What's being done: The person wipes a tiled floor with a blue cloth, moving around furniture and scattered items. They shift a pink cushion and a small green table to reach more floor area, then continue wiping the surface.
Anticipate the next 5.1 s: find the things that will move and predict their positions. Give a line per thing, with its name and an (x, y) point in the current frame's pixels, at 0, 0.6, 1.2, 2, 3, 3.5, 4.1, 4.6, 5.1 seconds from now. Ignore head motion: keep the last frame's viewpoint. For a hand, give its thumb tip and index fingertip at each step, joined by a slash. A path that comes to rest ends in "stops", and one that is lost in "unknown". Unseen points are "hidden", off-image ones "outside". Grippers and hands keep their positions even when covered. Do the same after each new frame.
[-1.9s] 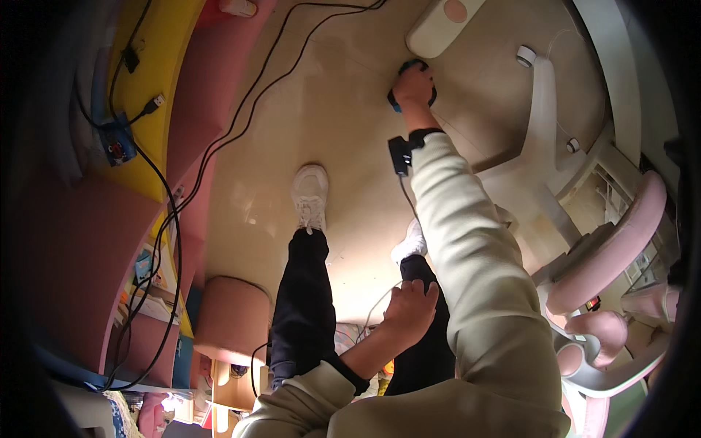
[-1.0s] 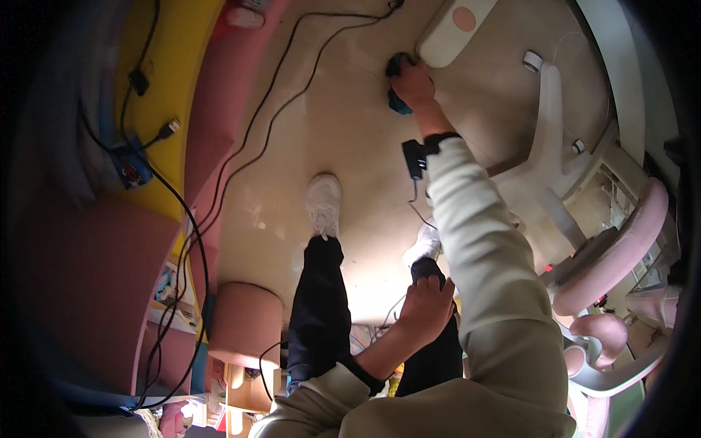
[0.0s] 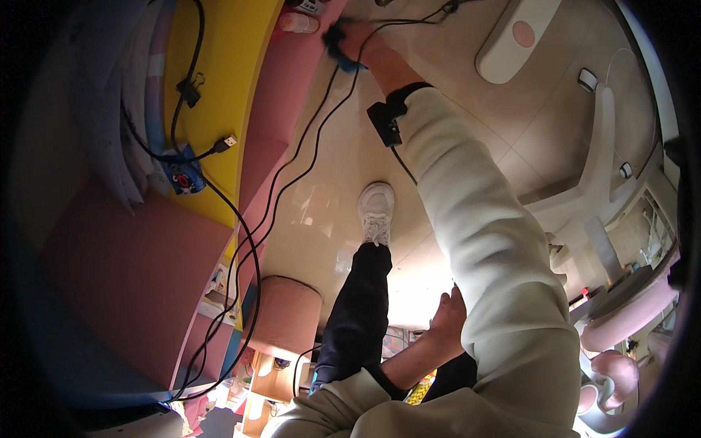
blue cloth: (342, 46) (349, 141) (354, 207) (504, 140) (531, 153) (496, 179) (442, 235) (467, 265) (438, 345)
left hand: (471, 330)/(469, 299) (476, 332)/(473, 313) (473, 343)/(479, 324) (464, 340)/(475, 314) (463, 339)/(473, 315) (459, 339)/(471, 315) (459, 331)/(468, 311) (461, 303)/(456, 287) (443, 352)/(440, 334)
right hand: (335, 51)/(338, 40) (363, 132)/(349, 120) (349, 190)/(336, 184) (517, 140)/(509, 116) (513, 160)/(534, 147) (507, 184)/(511, 171) (440, 221)/(436, 213) (476, 271)/(473, 249) (478, 357)/(472, 335)

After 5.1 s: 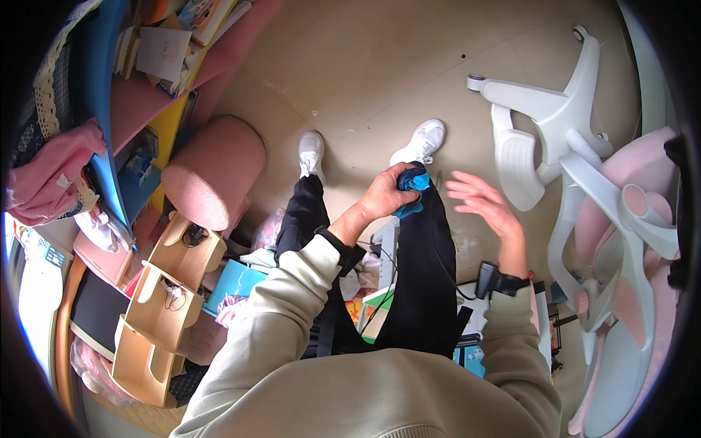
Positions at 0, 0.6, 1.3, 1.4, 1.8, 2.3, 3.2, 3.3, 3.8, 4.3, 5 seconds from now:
blue cloth: (412, 186) (242, 96) (288, 54) (259, 51) (339, 54) (351, 43) (375, 19) (375, 21) (374, 54) (404, 8) (397, 97)
left hand: (418, 195)/(417, 172) (244, 96)/(237, 87) (291, 64)/(284, 52) (265, 53)/(256, 47) (331, 52)/(332, 38) (343, 35)/(350, 23) (369, 14)/(377, 8) (371, 11)/(377, 3) (380, 39)/(392, 34) (393, 17)/(403, 13) (397, 86)/(413, 91)
right hand: (469, 198)/(459, 176) (415, 245)/(418, 232) (432, 187)/(431, 184) (430, 192)/(429, 190) (433, 202)/(432, 200) (438, 213)/(437, 213) (439, 220)/(438, 213) (439, 223)/(438, 216) (439, 229)/(437, 222) (438, 237)/(438, 230) (437, 244)/(436, 240)

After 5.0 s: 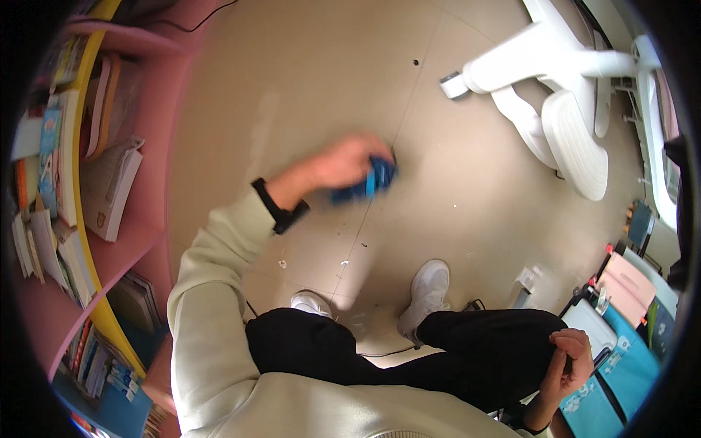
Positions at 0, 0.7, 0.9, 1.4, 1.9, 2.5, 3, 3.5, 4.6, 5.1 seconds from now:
blue cloth: (370, 177) (273, 155) (201, 170) (206, 247) (245, 253) (375, 277) (259, 209) (249, 249) (371, 158) (272, 145)
left hand: (361, 161)/(385, 155) (248, 167)/(257, 140) (223, 185)/(219, 169) (214, 263)/(202, 247) (245, 272)/(235, 259) (367, 285)/(382, 275) (273, 231)/(273, 213) (235, 263)/(230, 244) (252, 275)/(257, 270) (267, 271)/(272, 267)
right hand: (563, 346)/(559, 343) (571, 352)/(568, 346) (570, 341)/(566, 333) (556, 326)/(550, 313) (550, 316)/(546, 303) (554, 312)/(549, 302) (349, 220)/(346, 202) (263, 270)/(242, 262) (353, 180)/(359, 154) (270, 176)/(255, 153)

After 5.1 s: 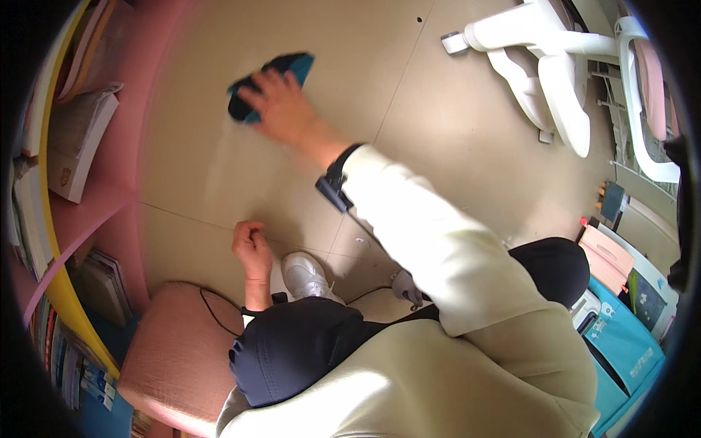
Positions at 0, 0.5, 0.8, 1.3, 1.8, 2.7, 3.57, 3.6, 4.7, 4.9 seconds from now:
blue cloth: (268, 87) (419, 113) (410, 101) (299, 145) (239, 177) (425, 27) (434, 24) (434, 24) (275, 52) (256, 173)
left hand: (252, 233)/(259, 227) (293, 233)/(300, 230) (286, 228)/(293, 225) (212, 241)/(216, 236) (307, 258)/(307, 254) (309, 256)/(313, 253) (307, 258)/(311, 255) (307, 258)/(310, 256) (247, 305)/(247, 299) (233, 388)/(223, 386)
right hand: (261, 121)/(249, 93) (420, 108)/(431, 103) (405, 107)/(412, 97) (300, 180)/(288, 159) (250, 207)/(241, 199) (423, 30)/(424, 23) (428, 15)/(431, 13) (429, 14)/(432, 12) (280, 66)/(263, 42) (270, 176)/(246, 177)

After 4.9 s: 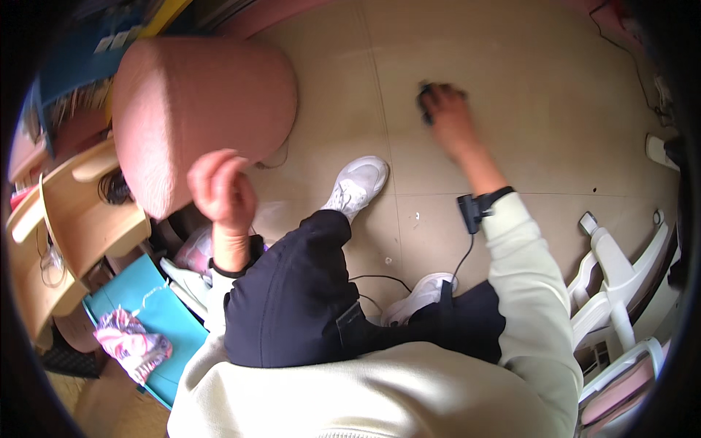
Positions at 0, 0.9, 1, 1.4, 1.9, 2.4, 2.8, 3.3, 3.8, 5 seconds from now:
blue cloth: (435, 102) (415, 105) (422, 111) (331, 161) (336, 162) (335, 192) (357, 209) (461, 196) (255, 55) (231, 93)
round pink cushioned stool: (197, 109) (197, 126) (193, 122) (190, 129) (192, 130) (209, 128) (252, 119) (451, 57) stops
left hand: (233, 167)/(237, 155) (175, 190)/(148, 166) (175, 192)/(149, 166) (183, 192)/(149, 175) (116, 210)/(110, 197) (189, 223)/(157, 200) (165, 180)/(163, 154) (311, 165)/(318, 134) (283, 57)/(266, 37) (247, 85)/(237, 82)
right hand: (437, 115)/(426, 94) (422, 121)/(408, 99) (416, 100)/(407, 80) (330, 176)/(324, 172) (317, 182)/(309, 171) (313, 162)/(332, 128) (339, 183)/(357, 124) (487, 186)/(467, 170) (422, 121)/(421, 60) (479, 122)/(485, 60)

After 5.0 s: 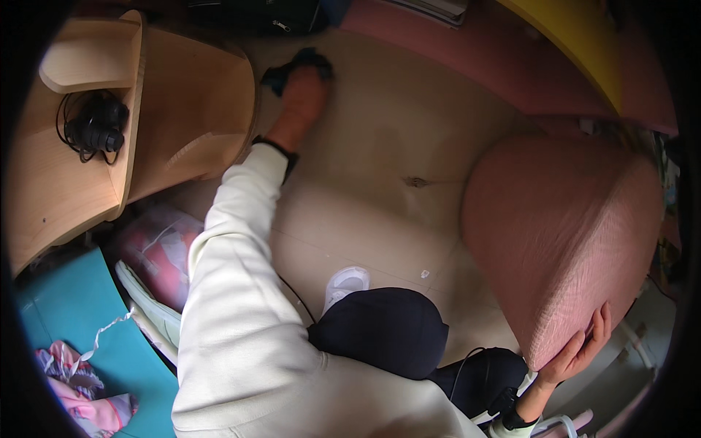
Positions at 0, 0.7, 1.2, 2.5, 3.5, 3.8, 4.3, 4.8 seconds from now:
blue cloth: (298, 71) (234, 225) (231, 209) (397, 272) (271, 96) (394, 135) (408, 310) (408, 310)
round pink cushioned stool: (561, 239) (561, 239) (561, 239) (561, 239) (561, 239) (561, 239) (561, 239) (530, 225)
left hand: (324, 78)/(313, 64) (208, 212)/(203, 215) (241, 218)/(227, 207) (392, 272)/(403, 261) (282, 103)/(271, 83) (399, 151)/(411, 129) (421, 267)/(442, 242) (401, 231)/(421, 140)
right hand: (586, 334)/(601, 309) (594, 329)/(608, 304) (598, 324)/(611, 301) (593, 324)/(604, 302) (589, 327)/(601, 305) (591, 324)/(601, 304) (626, 332)/(628, 329) (620, 305)/(627, 271)

